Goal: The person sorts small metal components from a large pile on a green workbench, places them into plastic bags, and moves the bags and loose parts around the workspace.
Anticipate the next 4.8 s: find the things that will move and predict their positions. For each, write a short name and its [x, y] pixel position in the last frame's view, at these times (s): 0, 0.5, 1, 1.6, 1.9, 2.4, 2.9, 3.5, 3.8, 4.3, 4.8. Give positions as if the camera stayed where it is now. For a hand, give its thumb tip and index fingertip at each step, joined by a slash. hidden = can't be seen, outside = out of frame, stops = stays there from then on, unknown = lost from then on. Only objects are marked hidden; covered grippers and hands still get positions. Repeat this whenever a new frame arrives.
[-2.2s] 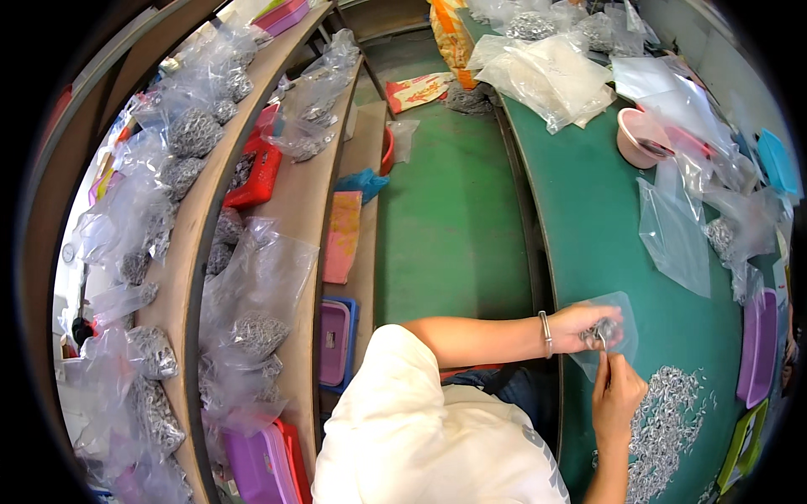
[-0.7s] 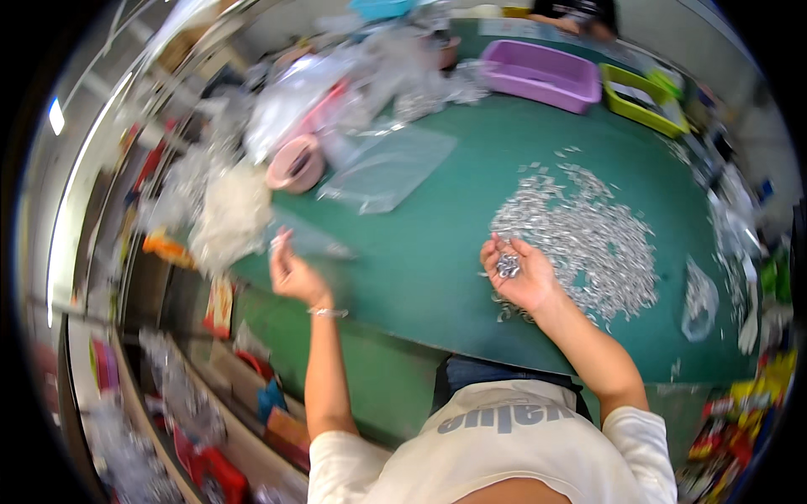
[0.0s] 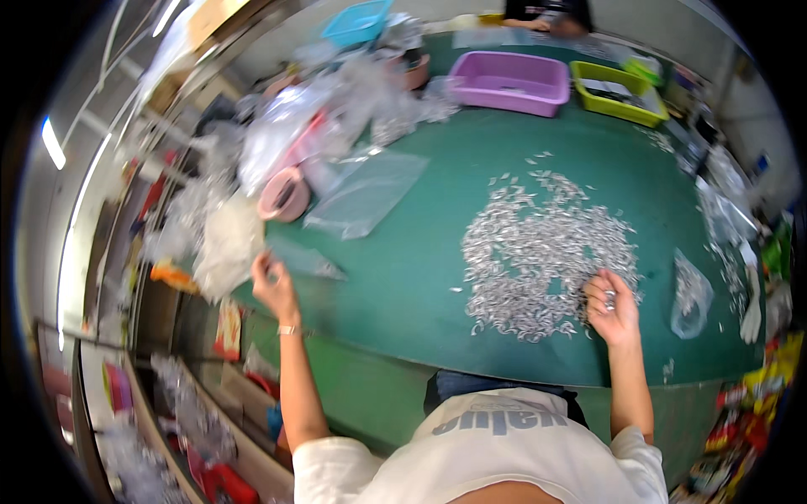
small clear plastic bag: [303, 260] [455, 172] [689, 176] [739, 162] [738, 197] [731, 176] [760, 151] stops
large clear plastic bag: hidden hidden hidden hidden hidden hidden outside outside outside [556, 36] [643, 239]
left hand: [274, 264]/[267, 252] [418, 142]/[442, 121] [645, 155]/[670, 132] [553, 214]/[561, 201] [529, 250]/[536, 236] [515, 239]/[522, 223] outside outside outside [586, 173]/[600, 162] [580, 298]/[605, 295]
right hand: [607, 270]/[603, 274] [591, 279]/[575, 275] [630, 199]/[634, 196] [732, 195]/[724, 198] [727, 216]/[720, 219] [739, 222]/[734, 220] [721, 164]/[713, 169] [685, 231]/[675, 239] [659, 246]/[648, 256] [617, 270]/[606, 246] [616, 270]/[608, 271]

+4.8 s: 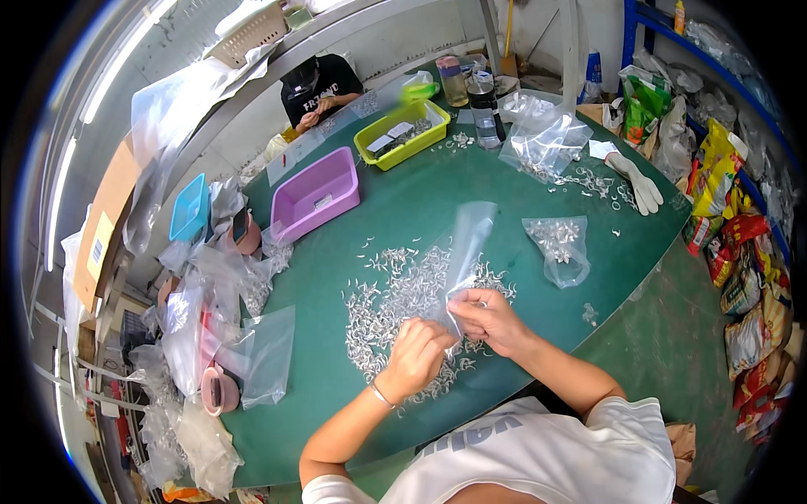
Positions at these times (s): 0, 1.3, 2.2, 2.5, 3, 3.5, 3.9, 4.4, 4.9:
large clear plastic bag: [464, 258] [390, 118] [177, 94] [177, 77] [169, 89] [161, 105] stops
small clear plastic bag: hidden hidden hidden hidden hidden hidden hidden [246, 9] [228, 11]
left hand: [442, 345]/[454, 331] [282, 226]/[283, 189] [185, 78]/[176, 77] [167, 53]/[162, 67] [176, 93]/[177, 61] [164, 96]/[164, 79] [170, 75]/[151, 62] [231, 23]/[230, 21] [219, 11]/[211, 21]
right hand: [454, 303]/[450, 309] [446, 93]/[437, 102] [208, 51]/[212, 48] [209, 21]/[214, 14] outside [260, 1]/outside outside outside outside

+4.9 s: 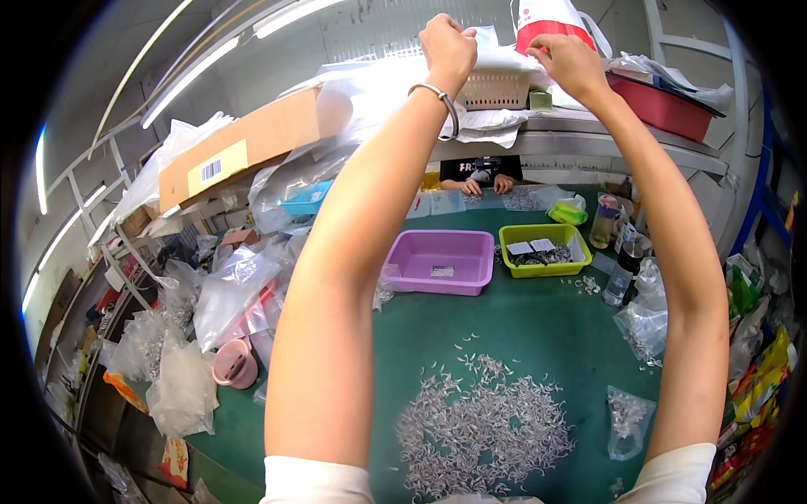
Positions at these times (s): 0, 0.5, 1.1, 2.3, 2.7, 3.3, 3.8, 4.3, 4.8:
handful of small metal parts: hidden hidden hidden [599, 404] [594, 393] [592, 379] stops
small clear plastic bag: [479, 40] [540, 112] [582, 384] [601, 390] [601, 385] [598, 367] stops
small metal piece: hidden hidden hidden hidden hidden [669, 419] [660, 426] [646, 368] hidden
left hand: [471, 33]/[458, 37] [554, 70]/[554, 67] [555, 421]/[559, 418] [591, 406]/[590, 402] [591, 363]/[588, 362] [578, 352]/[576, 349] [578, 355]/[576, 350] stops
right hand: [530, 51]/[534, 49] [580, 157]/[563, 155] [572, 416]/[571, 420] [616, 390]/[599, 384] [657, 417]/[657, 411] [669, 423]/[672, 420] [664, 429]/[671, 417] [647, 373]/[646, 370] [651, 366]/[650, 368]

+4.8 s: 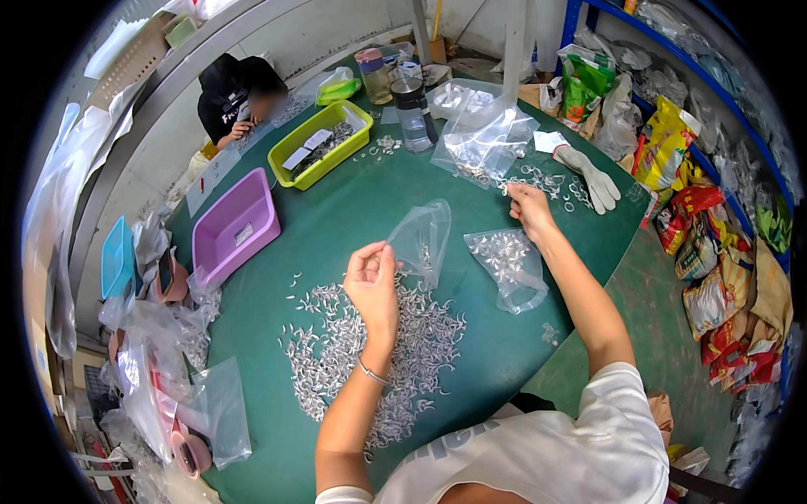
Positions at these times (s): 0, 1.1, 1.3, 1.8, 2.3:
few small metal rings: [507, 188] [504, 246] [501, 246] [468, 253] [450, 243]
left hand: [389, 246]/[387, 242] [395, 251]/[392, 245] [396, 251]/[393, 245] [402, 252]/[399, 246] [408, 252]/[404, 245]
right hand: [508, 187]/[508, 191] [515, 237]/[504, 243] [512, 238]/[500, 242] [473, 245]/[458, 240] [450, 250]/[434, 227]

